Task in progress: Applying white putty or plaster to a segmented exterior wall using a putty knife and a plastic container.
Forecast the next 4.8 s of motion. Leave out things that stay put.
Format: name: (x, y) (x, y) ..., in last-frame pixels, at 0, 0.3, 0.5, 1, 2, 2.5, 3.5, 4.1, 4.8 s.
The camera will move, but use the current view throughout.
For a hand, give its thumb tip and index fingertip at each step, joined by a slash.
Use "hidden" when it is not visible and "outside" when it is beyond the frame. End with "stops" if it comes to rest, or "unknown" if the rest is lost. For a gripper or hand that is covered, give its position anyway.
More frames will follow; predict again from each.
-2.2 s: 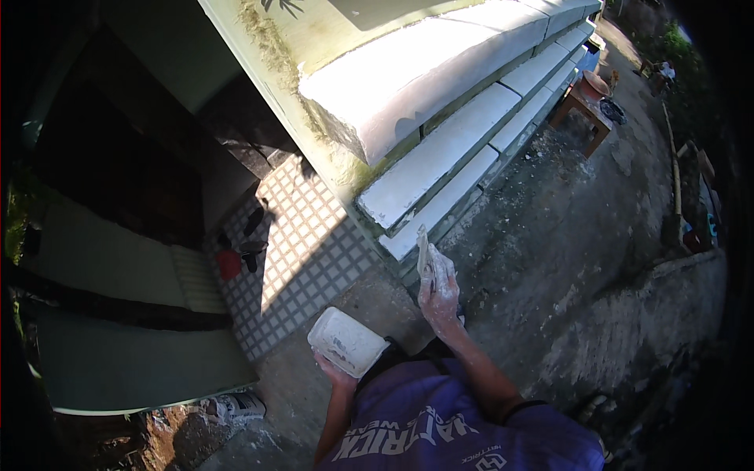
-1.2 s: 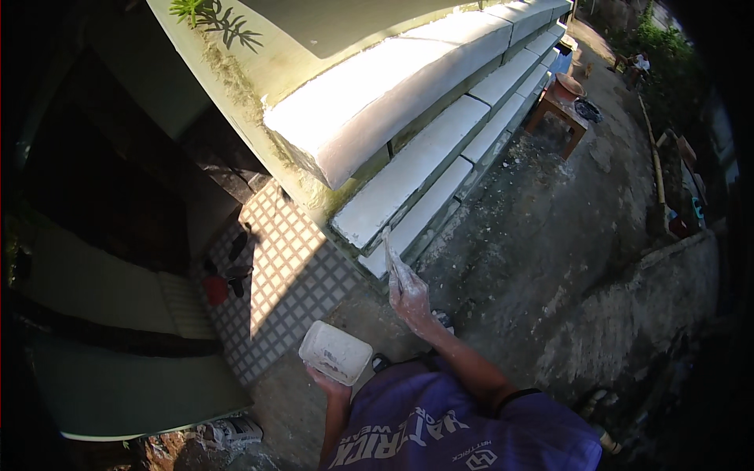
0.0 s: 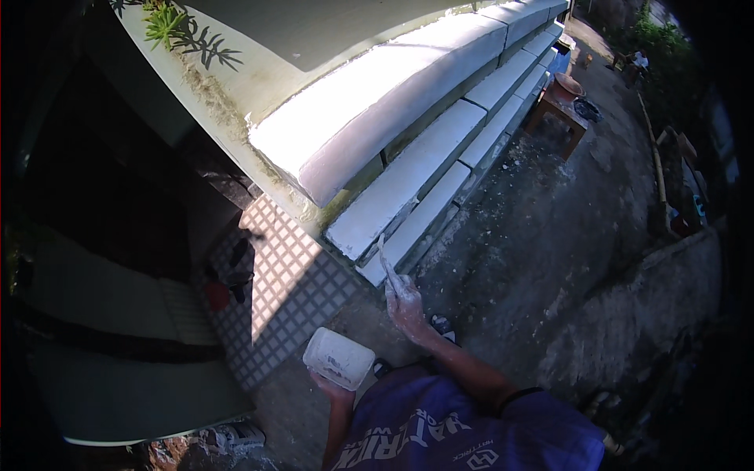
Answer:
red putty knife coated in white putty: (389, 266) (439, 233) (417, 227) (404, 262) (395, 253) (428, 243) (399, 247) (419, 230) (424, 230)
right hand: (393, 283)/(393, 262) (434, 247)/(439, 228) (415, 242)/(419, 223) (410, 282)/(410, 261) (391, 275)/(397, 247) (420, 257)/(426, 235) (397, 261)/(399, 239) (416, 250)/(416, 229) (418, 252)/(413, 222)

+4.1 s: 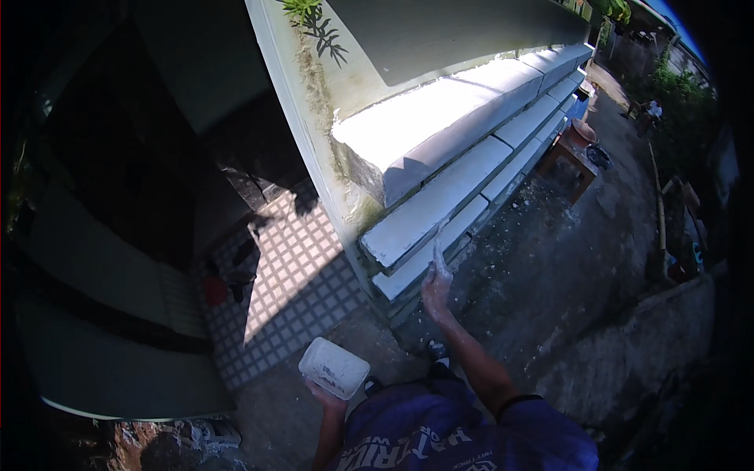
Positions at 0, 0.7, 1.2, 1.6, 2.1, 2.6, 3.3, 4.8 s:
white rectangular plastic container: (335, 369) (336, 370) (337, 369) (337, 374) (337, 370) (340, 371) (357, 368) (362, 361)
red putty knife coated in white putty: (439, 251) (444, 251) (458, 264) (404, 280) (445, 241) (434, 286) (421, 294) (470, 243)
left hand: (303, 375)/(316, 357) (304, 378)/(318, 359) (306, 378)/(319, 359) (307, 380)/(321, 362) (305, 377)/(319, 359) (309, 377)/(323, 359) (328, 377)/(339, 359) (332, 372)/(344, 351)
right hand: (434, 270)/(437, 250) (436, 271)/(437, 242) (452, 284)/(456, 254) (405, 291)/(409, 267) (445, 264)/(450, 245) (431, 302)/(429, 285) (421, 308)/(416, 287) (481, 248)/(475, 240)

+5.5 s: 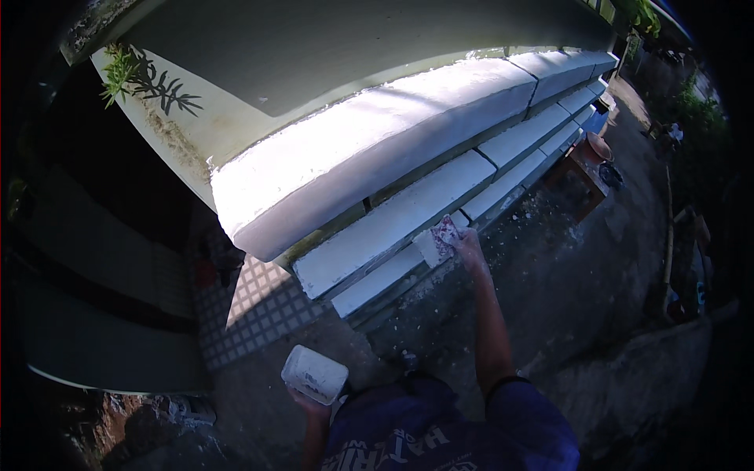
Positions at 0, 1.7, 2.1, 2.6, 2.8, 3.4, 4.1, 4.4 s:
white rectangular plastic container: (315, 374) (302, 378) (298, 378) (308, 378) stops
red putty knife coated in white putty: (439, 241) (439, 267) (408, 267) (433, 249) (398, 292) (402, 273) (394, 289) (480, 230)
left hand: (285, 383)/(300, 364) (272, 384)/(286, 367) (268, 385)/(283, 367) (278, 386)/(292, 367) (283, 386)/(300, 367) stops
right hand: (446, 239)/(443, 236) (432, 277)/(440, 258) (405, 280)/(413, 262) (423, 256)/(433, 238) (400, 296)/(403, 277) (397, 283)/(405, 265) (397, 297)/(399, 278) (467, 241)/(477, 223)

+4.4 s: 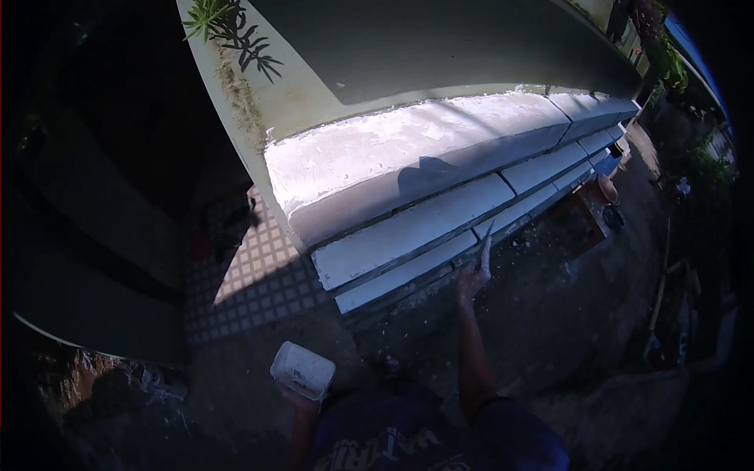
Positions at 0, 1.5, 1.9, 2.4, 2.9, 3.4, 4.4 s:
white rectangular plastic container: (303, 371) (289, 353) (296, 359) (309, 354) (337, 349) (341, 341) (313, 372)
red putty knife coated in white putty: (485, 250) (306, 354) (274, 369) (292, 371) (337, 357) (377, 341) (451, 255)
left hand: (272, 378)/(290, 359) (254, 346)/(273, 338) (259, 350)/(279, 343) (272, 345)/(293, 340) (304, 342)/(320, 336) (308, 336)/(324, 327) (282, 382)/(292, 363)
right hand: (472, 258)/(484, 242) (317, 357)/(319, 343) (284, 368)/(281, 353) (305, 369)/(296, 353) (348, 351)/(344, 337) (388, 332)/(384, 319) (449, 264)/(456, 245)

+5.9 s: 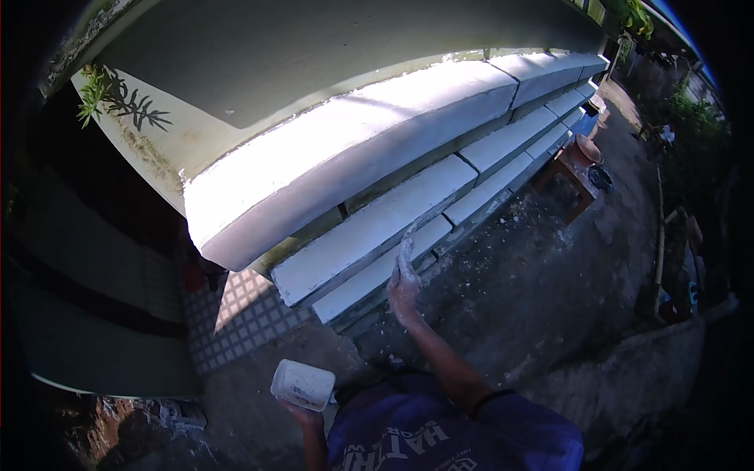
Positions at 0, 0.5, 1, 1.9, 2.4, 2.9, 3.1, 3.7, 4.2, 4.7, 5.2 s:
white rectangular plastic container: (303, 385) (308, 382) (307, 387) (307, 381) (309, 375) (309, 376) (310, 379) (318, 373) (315, 378) stops
red putty knife coated in white putty: (405, 256) (418, 245) (468, 223) (427, 236) (445, 262) (384, 293) (469, 239) (374, 299) (372, 304) (397, 289) (443, 219)
left hand: (275, 398)/(284, 378) (278, 396)/(287, 376) (278, 402)/(288, 381) (279, 394)/(289, 374) (281, 389)/(292, 369) (280, 390)/(290, 370) (280, 394)/(289, 374) (286, 387)/(298, 367) (283, 393)/(295, 373) stops
right hand: (401, 266)/(407, 244) (410, 251)/(420, 231) (455, 232)/(462, 218) (417, 244)/(425, 225) (431, 270)/(437, 254) (382, 298)/(383, 282) (455, 245)/(463, 231) (388, 310)/(385, 297) (388, 322)/(381, 298) (408, 309)/(406, 285) (429, 231)/(438, 217)

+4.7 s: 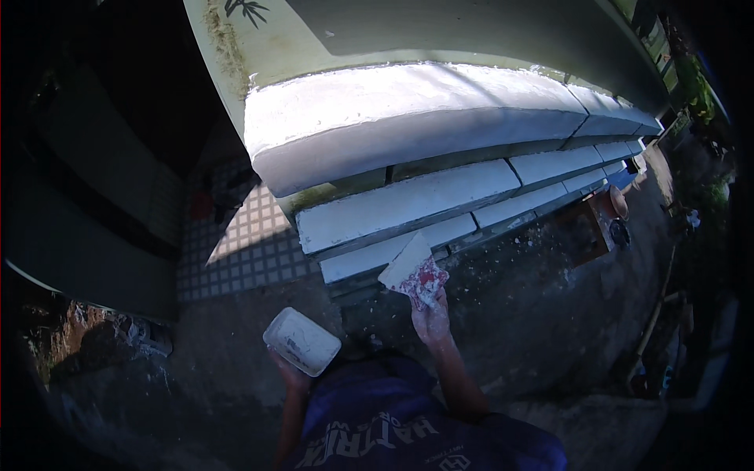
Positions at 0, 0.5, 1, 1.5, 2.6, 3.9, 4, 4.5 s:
white rectangular plastic container: (302, 341) (302, 342) (301, 345) (305, 343) (302, 345) (293, 321) stops
red putty knife coated in white putty: (413, 271) (476, 218) (448, 253) (409, 246) (420, 247) (276, 322) stops
left hand: (266, 348)/(284, 331) (266, 348)/(283, 331) (267, 350)/(282, 333) (269, 347)/(287, 331) (267, 353)/(282, 335) (258, 317)/(277, 306) (259, 315)/(276, 305) (260, 304)/(276, 301)
right hand: (419, 294)/(424, 270) (460, 225)/(471, 215) (439, 264)/(448, 249) (399, 259)/(411, 241) (404, 257)/(419, 238) (283, 328)/(283, 316) (276, 332)/(275, 319) (281, 325)/(278, 306)

